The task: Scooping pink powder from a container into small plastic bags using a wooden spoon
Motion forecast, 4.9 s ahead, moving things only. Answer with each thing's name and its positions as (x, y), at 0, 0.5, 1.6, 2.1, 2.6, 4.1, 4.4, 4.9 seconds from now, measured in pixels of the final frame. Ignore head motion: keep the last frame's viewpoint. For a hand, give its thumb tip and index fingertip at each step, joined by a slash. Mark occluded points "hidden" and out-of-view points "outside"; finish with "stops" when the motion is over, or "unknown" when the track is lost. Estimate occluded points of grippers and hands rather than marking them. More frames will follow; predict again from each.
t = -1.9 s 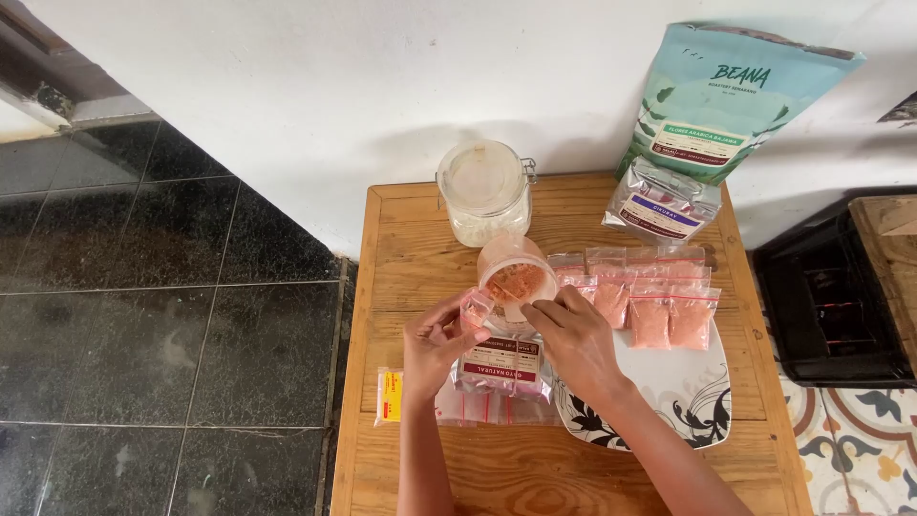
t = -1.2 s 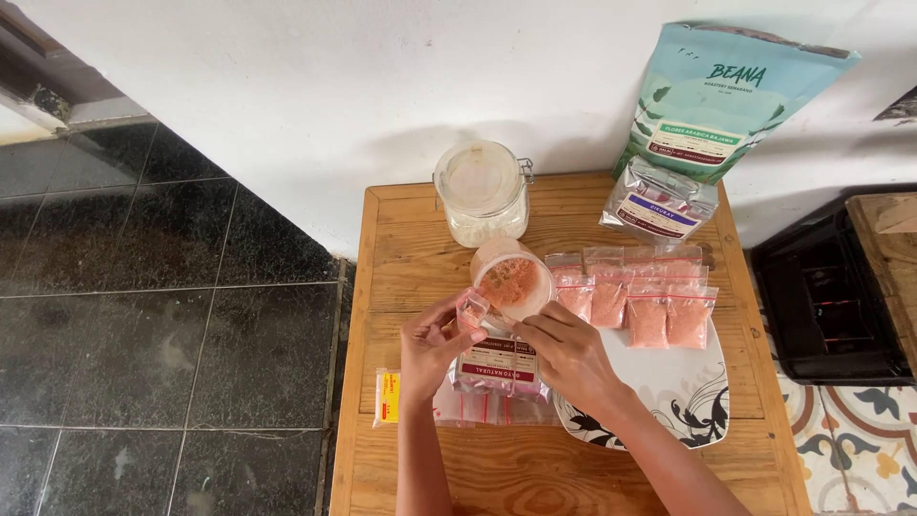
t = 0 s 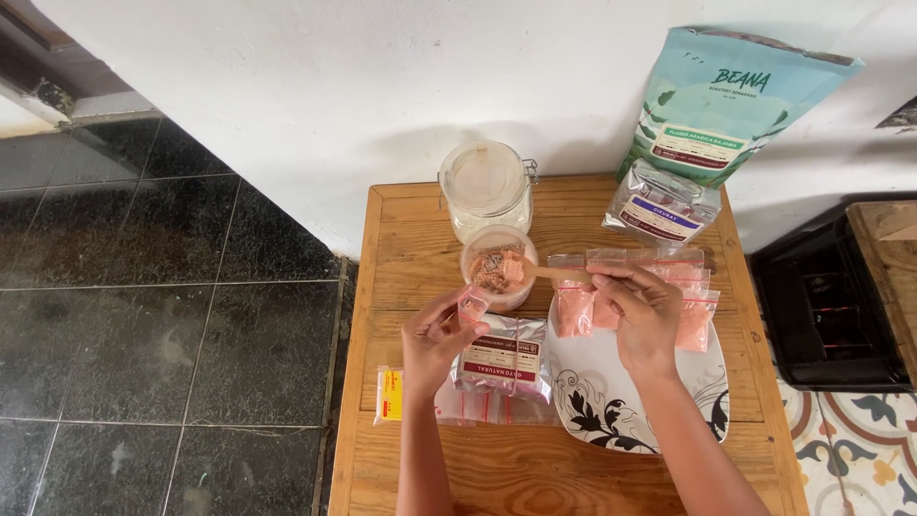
small wooden spoon: (553, 272) (539, 273) (488, 299) (507, 273) hidden hidden hidden hidden
small zip bag of pink powder: (471, 308) (468, 300) (474, 304) (466, 300) (467, 303) (533, 348) stops
left hand: (485, 330)/(464, 291) (484, 313)/(455, 280) (496, 320)/(467, 280) (483, 316)/(454, 280) (487, 317)/(459, 281) (540, 355)/(537, 344) (541, 381)/(543, 341) (540, 380)/(538, 348)
right hand: (593, 277)/(594, 266) (590, 263)/(583, 255) (516, 293)/(493, 309) (524, 264)/(524, 267) (475, 309)/(471, 287) (542, 319)/(544, 330) (547, 313)/(548, 324) (551, 312)/(548, 321)

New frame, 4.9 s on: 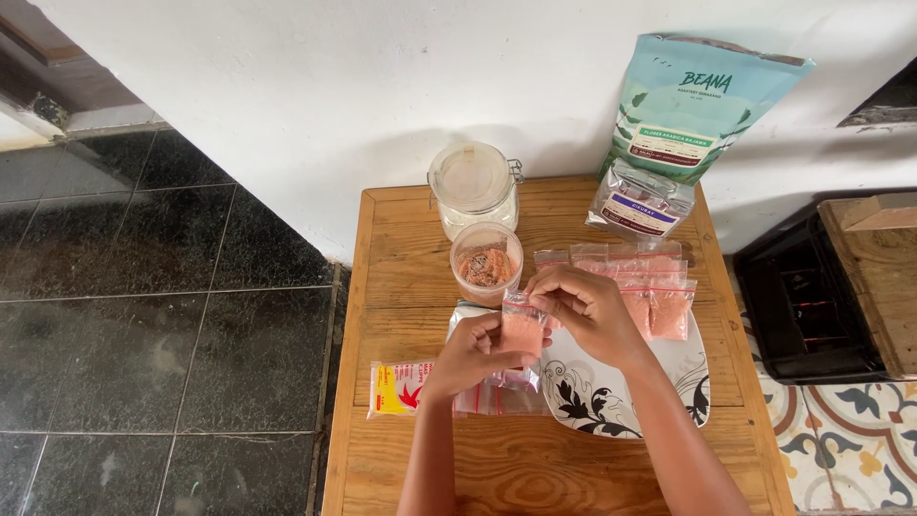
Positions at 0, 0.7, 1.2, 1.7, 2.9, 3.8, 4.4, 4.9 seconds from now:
clear plastic tub of pink powder: (486, 262) (486, 262) (486, 262) (486, 262) (486, 262) (487, 263) (514, 277) (513, 276)
small wooden spoon: hidden hidden hidden hidden hidden (513, 251) (522, 292) (522, 292)
small zip bag of pink powder: (521, 328) (531, 328) (535, 331) (525, 327) (506, 336) (429, 292) (459, 304) (468, 305)
left hand: (528, 364)/(525, 335) (545, 366)/(549, 339) (534, 368)/(556, 339) (536, 344)/(541, 328) (533, 371)/(525, 336) (452, 290)/(445, 273) (482, 313)/(475, 287) (493, 313)/(485, 279)
right hand: (535, 297)/(533, 305) (547, 293)/(546, 303) (546, 297)/(545, 305) (535, 303)/(530, 302) (520, 329)/(506, 326) (519, 259)/(513, 239) (560, 306)/(560, 270) (544, 306)/(548, 295)

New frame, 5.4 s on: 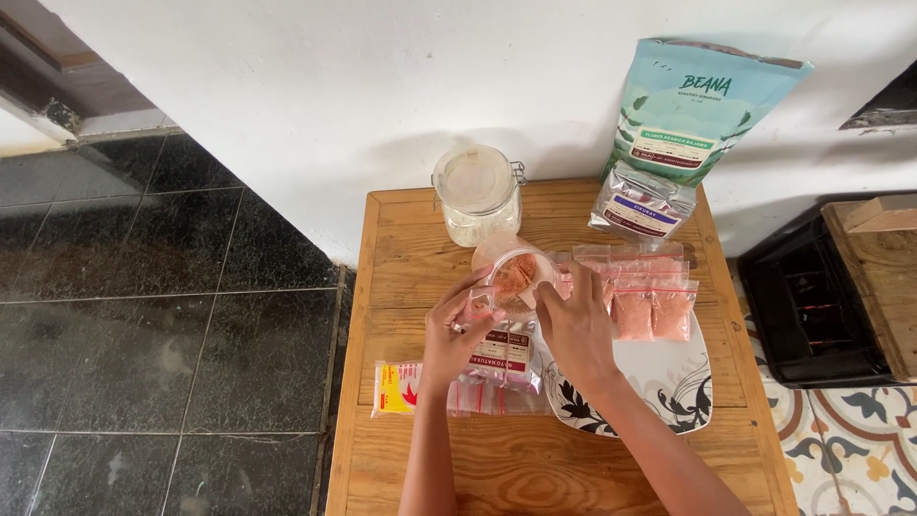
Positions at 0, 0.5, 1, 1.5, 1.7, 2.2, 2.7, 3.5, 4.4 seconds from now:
small wooden spoon: (526, 291) (526, 291) (522, 301) (521, 309) (522, 307) (550, 286) (554, 283) (547, 306) (515, 328)
small zip bag of pink powder: (477, 305) (471, 305) (471, 304) (470, 301) (468, 301) (461, 298) (463, 302) (490, 319) (493, 329)
left hand: (506, 312)/(499, 289) (501, 309)/(495, 288) (496, 309)/(490, 288) (497, 305)/(492, 285) (493, 302)/(490, 284) (485, 301)/(482, 282) (490, 301)/(482, 280) (509, 335)/(493, 302) (523, 345)/(517, 311)
right hand: (542, 293)/(548, 298) (535, 287)/(545, 296) (530, 301)/(536, 306) (528, 314)/(528, 322) (542, 313)/(541, 323) (586, 295)/(578, 307) (594, 288)/(586, 301) (596, 300)/(589, 319) (538, 331)/(545, 337)

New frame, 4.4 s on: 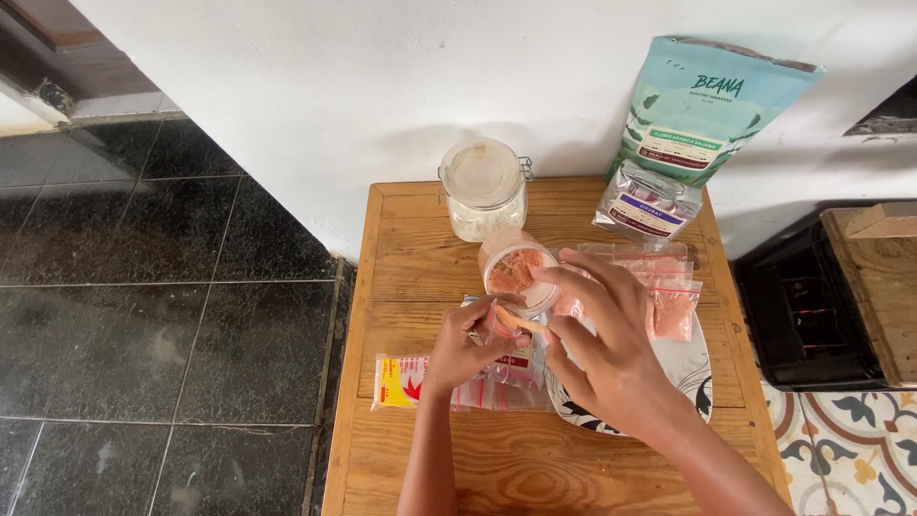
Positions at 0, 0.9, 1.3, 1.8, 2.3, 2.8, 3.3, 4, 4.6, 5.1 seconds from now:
small wooden spoon: (526, 322) (522, 290) stops
small zip bag of pink powder: (499, 324) (472, 305) (489, 308) (532, 333) (546, 351) (548, 344) (543, 344) (545, 335) (554, 339) (551, 327)
left hand: (528, 340)/(522, 306) (497, 321)/(487, 285) (511, 317)/(501, 290) (530, 357)/(530, 327) (550, 367)/(548, 353) (547, 361)/(552, 332) (558, 333)/(556, 317) (557, 332)/(554, 323) (530, 318)/(540, 317) (588, 334)/(577, 345)
right hand: (549, 326)/(557, 331) (538, 309)/(538, 304) (509, 332)/(503, 305) (546, 315)/(546, 327) (560, 318)/(557, 328) (574, 319)/(565, 312) (564, 323)/(557, 289) (569, 326)/(560, 293) (580, 316)/(574, 294) (575, 312)/(575, 287)

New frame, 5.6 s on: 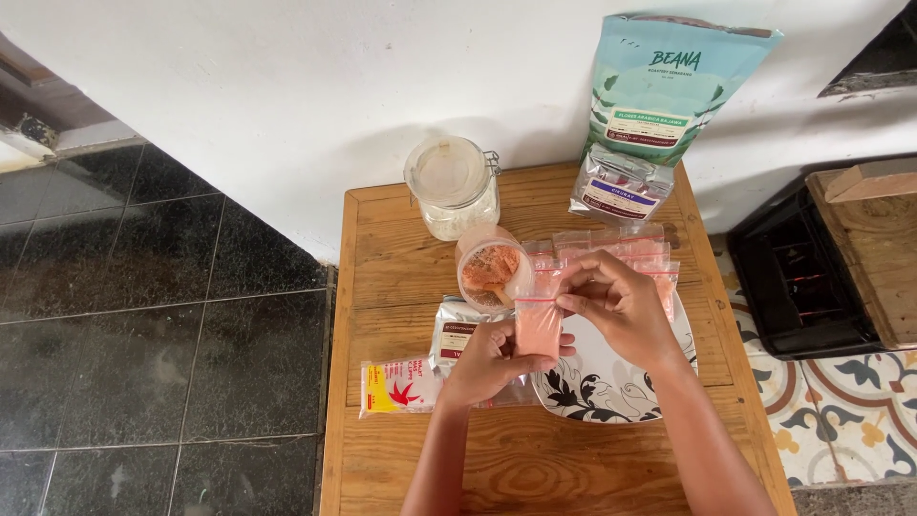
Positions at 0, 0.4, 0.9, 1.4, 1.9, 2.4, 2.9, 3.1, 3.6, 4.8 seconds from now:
small zip bag of pink powder: (537, 324) (536, 318) (543, 320) (589, 284) (590, 294) (586, 288) stops
left hand: (564, 364)/(562, 340) (533, 331)/(532, 336) (549, 360)/(556, 339) (537, 348)/(560, 311) (570, 339)/(577, 323) (577, 348)/(581, 324) (576, 346)/(579, 322) (576, 347)/(580, 324) (596, 374)/(601, 360) (464, 342)/(465, 326)
right hand: (564, 298)/(561, 275) (562, 294)/(558, 276) (565, 294)/(563, 275) (623, 266)/(622, 247) (609, 287)/(605, 275) (610, 275)/(605, 261) (619, 278)/(604, 264) (611, 285)/(593, 288) (595, 302)/(580, 285) (529, 387)/(523, 380)

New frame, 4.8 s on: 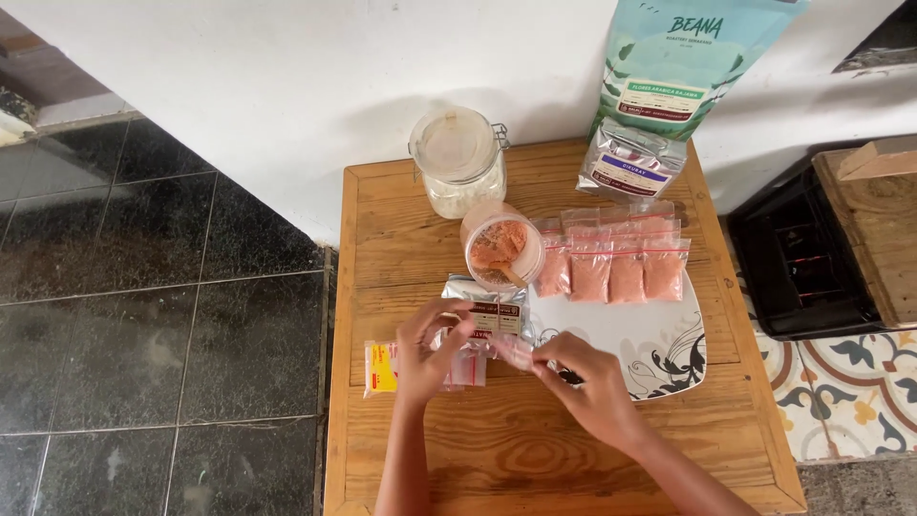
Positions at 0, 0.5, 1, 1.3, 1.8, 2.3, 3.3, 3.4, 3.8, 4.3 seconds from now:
small empty zip bag: (512, 348) (522, 340) (504, 291) (506, 261) (518, 241) (505, 256) (459, 282) (462, 280) stops
small empty zip bag: (516, 354) (502, 364) (489, 397) stops
left hand: (472, 321)/(473, 305) (484, 354)/(484, 344) (535, 327)/(503, 262) (531, 301)/(521, 243) (529, 275)/(514, 217) (533, 281)/(521, 223) (479, 288)/(451, 256) (483, 283)/(460, 251) stops
right hand: (537, 367)/(531, 361) (521, 353)/(513, 341) (510, 317)/(499, 299) (521, 282)/(501, 270) (527, 266)/(522, 263) (551, 262)/(531, 254) (530, 297)/(529, 283) (524, 297)/(521, 287) (521, 273)/(513, 261) (540, 261)/(527, 263)

